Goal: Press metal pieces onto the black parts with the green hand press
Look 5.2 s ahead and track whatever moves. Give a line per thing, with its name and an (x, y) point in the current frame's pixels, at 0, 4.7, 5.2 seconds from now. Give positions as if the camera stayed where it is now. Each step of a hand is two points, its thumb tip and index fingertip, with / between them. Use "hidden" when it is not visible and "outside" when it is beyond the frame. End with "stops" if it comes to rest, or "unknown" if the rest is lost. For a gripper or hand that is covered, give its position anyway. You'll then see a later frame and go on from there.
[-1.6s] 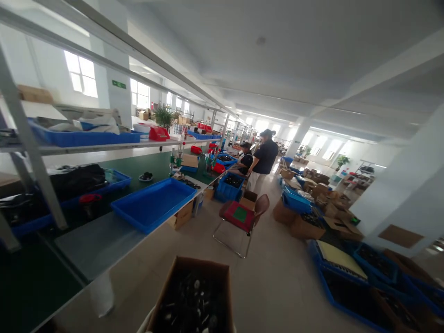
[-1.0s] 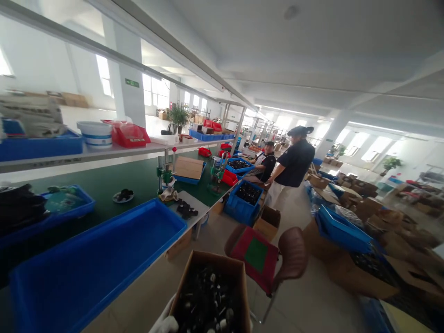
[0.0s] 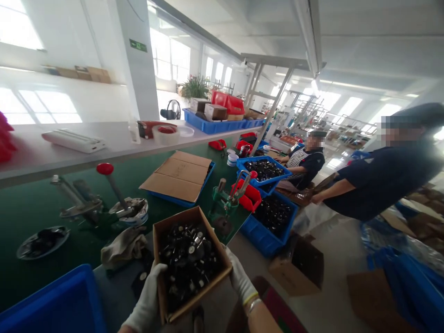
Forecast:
cardboard box of black parts: (189, 259) (200, 245) (200, 245)
left hand: (167, 264)/(167, 267) (212, 298)/(211, 298) unknown

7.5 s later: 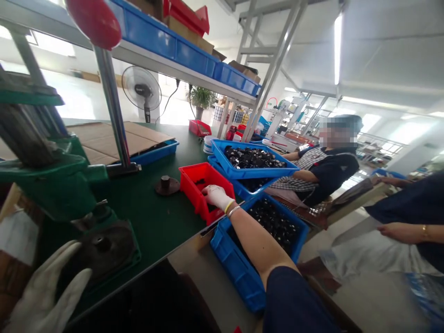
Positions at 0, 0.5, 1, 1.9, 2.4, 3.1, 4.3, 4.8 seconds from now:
black plastic part: hidden hidden hidden hidden hidden hidden (93, 326) (113, 284)
right hand: (198, 197)/(202, 194) (201, 187)/(203, 188) (195, 182)/(198, 182) (119, 236)/(105, 235) (115, 240)/(101, 238) (148, 245)/(143, 242) (88, 323)/(93, 310) (102, 285)/(126, 270)

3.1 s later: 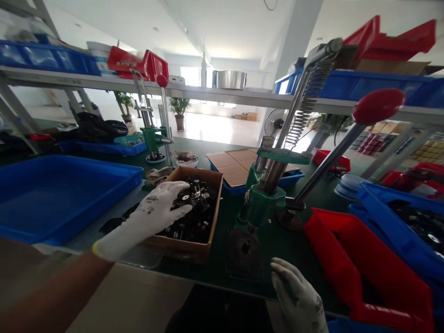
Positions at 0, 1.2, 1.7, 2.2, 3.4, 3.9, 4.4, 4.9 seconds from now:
cardboard box of black parts: (186, 211) (186, 211) (186, 211) (186, 211) (178, 202) stops
black plastic part: hidden (245, 319) (254, 291) (239, 273) (219, 235) (212, 265) (228, 284) (220, 238)
small metal piece: hidden hidden hidden (250, 277) hidden (223, 260) (236, 280) (230, 229)
left hand: (190, 204)/(189, 187) (228, 278)/(242, 255) (224, 269)/(221, 236) (234, 282)/(241, 269) (166, 227)/(158, 226) (196, 269)/(197, 254) (225, 291)/(225, 270) (228, 246)/(224, 230)
right hand: (275, 276)/(270, 267) (250, 318)/(239, 299) (256, 290)/(258, 285) (244, 278)/(243, 268) (214, 242)/(217, 229) (220, 260)/(217, 251) (242, 285)/(236, 273) (259, 298)/(253, 280)

